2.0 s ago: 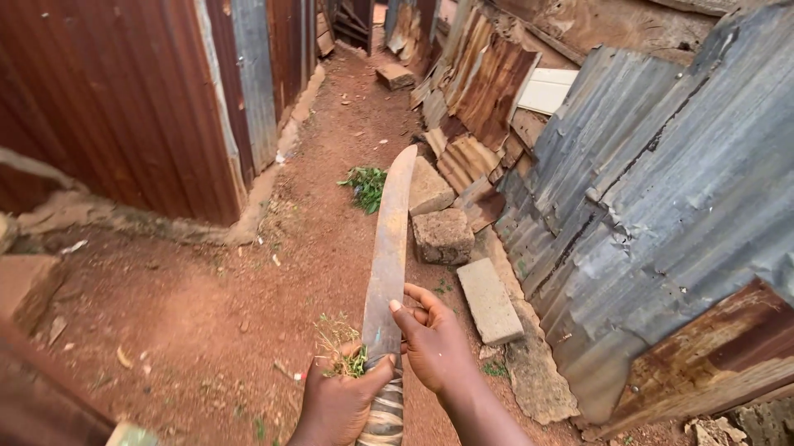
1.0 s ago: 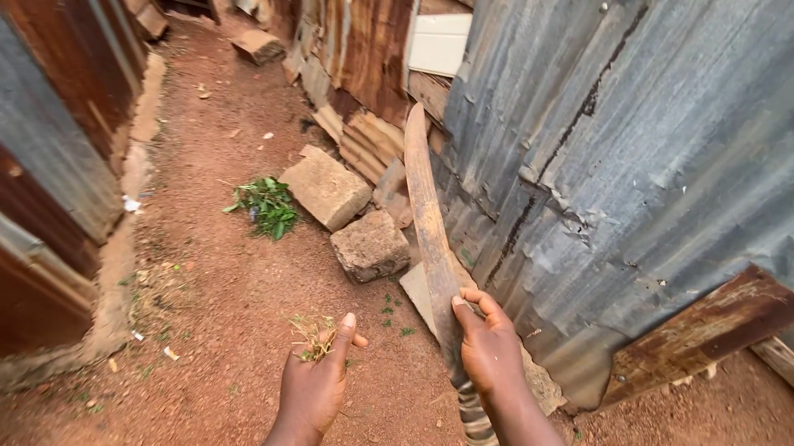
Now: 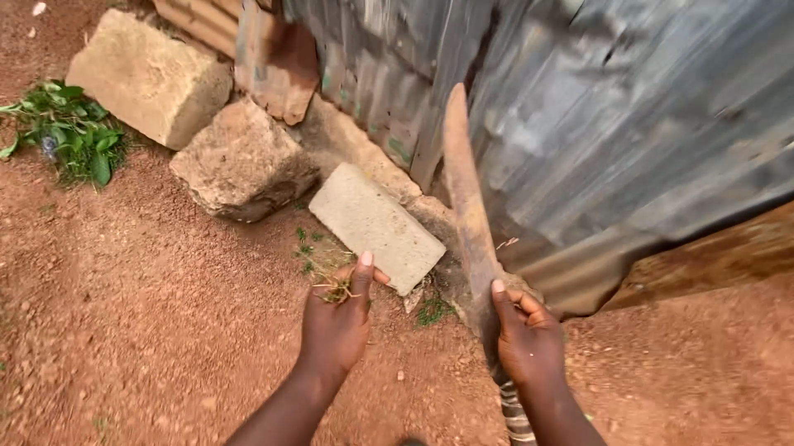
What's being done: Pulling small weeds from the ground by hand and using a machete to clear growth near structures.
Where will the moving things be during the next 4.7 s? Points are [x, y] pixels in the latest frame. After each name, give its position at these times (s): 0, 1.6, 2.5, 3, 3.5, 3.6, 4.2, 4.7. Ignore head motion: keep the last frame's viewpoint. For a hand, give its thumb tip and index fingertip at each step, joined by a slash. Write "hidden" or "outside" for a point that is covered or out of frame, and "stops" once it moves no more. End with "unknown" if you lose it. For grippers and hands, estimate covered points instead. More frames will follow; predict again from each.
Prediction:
machete with wrapped handle: [481, 266] hidden [481, 355] stops
small bunch of weeds and dry grass: [335, 286] [387, 308] [381, 319] [387, 315] [414, 329] [416, 330] [404, 329] [390, 323]
left hand: [363, 272]/[385, 297] [400, 295]/[402, 316] [392, 309]/[393, 328] [399, 306]/[396, 327] [426, 307]/[428, 319] [431, 312]/[429, 331] [419, 310]/[406, 332] [407, 312]/[392, 333]

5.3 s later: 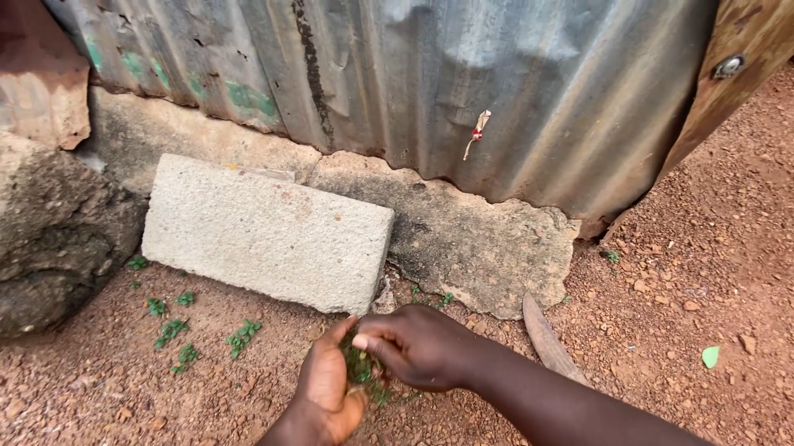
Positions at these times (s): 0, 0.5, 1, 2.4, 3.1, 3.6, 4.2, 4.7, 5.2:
small bunch of weeds and dry grass: [360, 368] [340, 399] [318, 410] [333, 378] [326, 383] [351, 397] [365, 406] [332, 392] [340, 399]
left hand: [349, 322]/[367, 330] [349, 320]/[348, 368] [328, 325]/[326, 381] [358, 333]/[351, 396] [355, 349]/[348, 406] [350, 326]/[356, 375] [370, 318]/[374, 369] [353, 326]/[351, 386] [355, 325]/[354, 382]
right hand: [364, 340]/[378, 359] [423, 302]/[428, 325] [406, 337]/[429, 323] [406, 329]/[428, 335] [414, 329]/[410, 319] [400, 314]/[411, 329] [421, 315]/[428, 335] [426, 297]/[439, 326] [442, 301]/[437, 314]

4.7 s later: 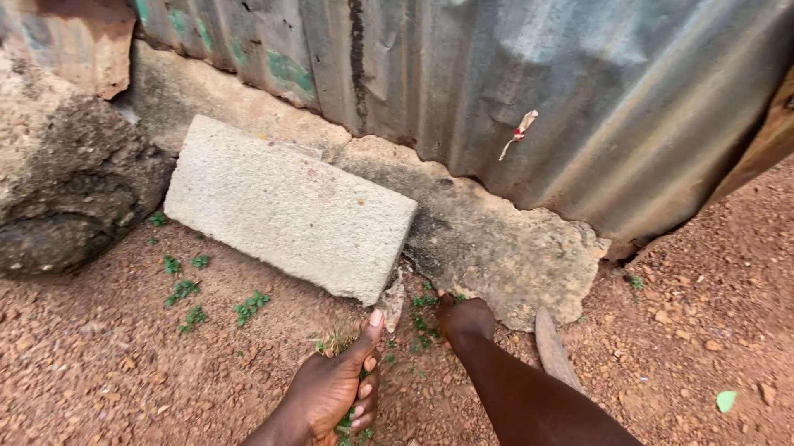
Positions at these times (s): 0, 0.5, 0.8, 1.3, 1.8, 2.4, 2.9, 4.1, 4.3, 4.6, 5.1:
small bunch of weeds and dry grass: [345, 378] [352, 387] [352, 387] [306, 367] [177, 407] [77, 417] [92, 331] [126, 387] [117, 394] [83, 416] [35, 436]
left hand: [375, 314]/[365, 375] [377, 314]/[368, 372] [362, 306]/[371, 356] [309, 294]/[333, 345] [166, 306]/[173, 362] [69, 339]/[70, 389] [128, 290]/[135, 331] [129, 320]/[128, 375] [107, 321]/[112, 375] [68, 326]/[69, 381] [19, 345]/[22, 404]
right hand: [444, 295]/[453, 327] [460, 302]/[453, 315] [444, 282]/[443, 277] [320, 369]/[314, 350] [203, 300]/[210, 308] [217, 338]/[239, 327] [225, 328]/[235, 304] [251, 301]/[250, 293] [200, 302]/[216, 317] [192, 293]/[203, 301] [216, 323]/[243, 303]

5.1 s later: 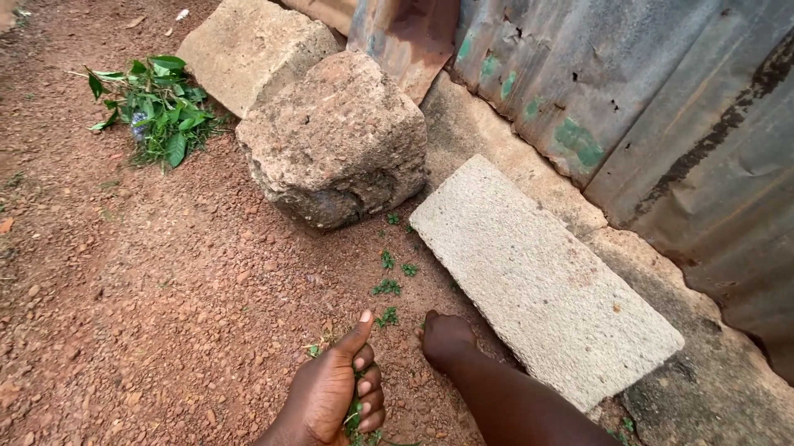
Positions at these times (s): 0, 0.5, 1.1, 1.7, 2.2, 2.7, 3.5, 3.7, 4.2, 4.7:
small bunch of weeds and dry grass: [352, 396] [341, 395] [344, 369] [303, 391] [321, 390] [340, 375] [289, 386] [291, 385] [310, 375] [313, 375]
left hand: [359, 314]/[353, 365] [335, 315]/[344, 365] [334, 301]/[358, 330] [304, 309]/[297, 360] [319, 316]/[319, 359] [336, 315]/[362, 321] [282, 296]/[286, 353] [287, 296]/[287, 351] [301, 303]/[308, 346] [316, 308]/[335, 317]
right hand: [418, 336]/[441, 329] [389, 287]/[376, 289] [357, 343]/[360, 318] [423, 350]/[447, 335] [411, 311]/[414, 326] [337, 369]/[350, 364] [368, 325]/[404, 319] [376, 322]/[396, 301] [377, 278]/[368, 286] [298, 345]/[318, 351]

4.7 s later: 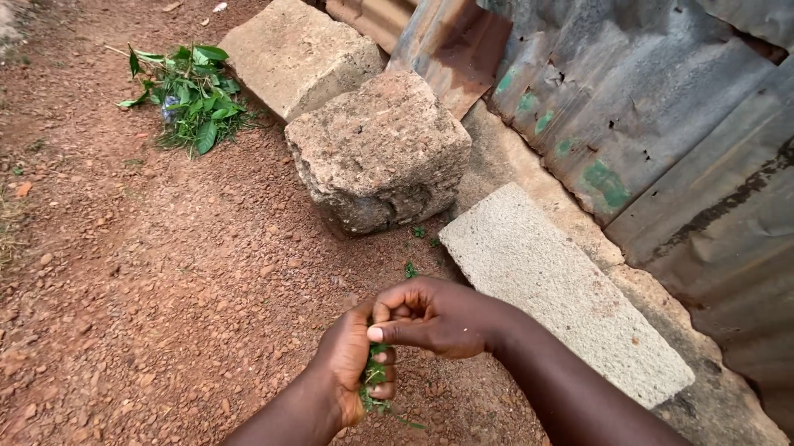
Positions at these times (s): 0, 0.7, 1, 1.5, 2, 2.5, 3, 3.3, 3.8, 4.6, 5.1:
small bunch of weeds and dry grass: [372, 368] [366, 289] [381, 325] [387, 313] [369, 331] [357, 321] [355, 323] [350, 318] [390, 311] [350, 329] [328, 327]
left hand: [378, 307]/[394, 316] [374, 252]/[386, 295] [373, 256]/[387, 302] [389, 283]/[399, 334] [374, 300]/[384, 347] [308, 269]/[359, 274] [357, 283]/[370, 321] [382, 300]/[385, 343] [394, 269]/[404, 306] [346, 270]/[363, 297] [331, 266]/[336, 303]
right hand: [377, 337]/[393, 345] [402, 254]/[411, 271] [420, 289]/[433, 277] [407, 270]/[423, 266] [400, 259]/[410, 274] [330, 280]/[335, 294] [398, 258]/[400, 276] [425, 271]/[437, 270] [433, 275]/[433, 280] [348, 307]/[350, 300] [395, 267]/[415, 275]

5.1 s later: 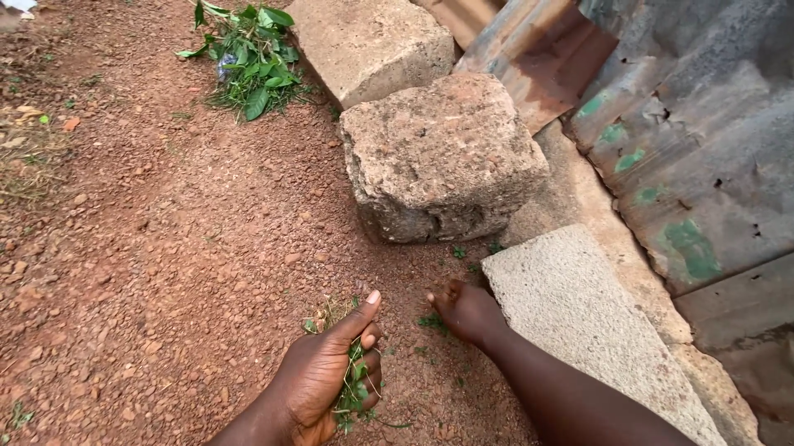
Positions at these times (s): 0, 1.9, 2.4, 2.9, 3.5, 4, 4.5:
small bunch of weeds and dry grass: [351, 372] [321, 362] [315, 361] [310, 361] [310, 351] [276, 330] [274, 313]
left hand: [368, 298]/[365, 344] [328, 303]/[330, 352] unknown
right hand: [430, 294]/[449, 306] [424, 261]/[415, 257] [450, 255]/[432, 256] [418, 255]/[409, 260] [296, 297]/[288, 335] [266, 294]/[242, 294] [271, 256]/[297, 324]

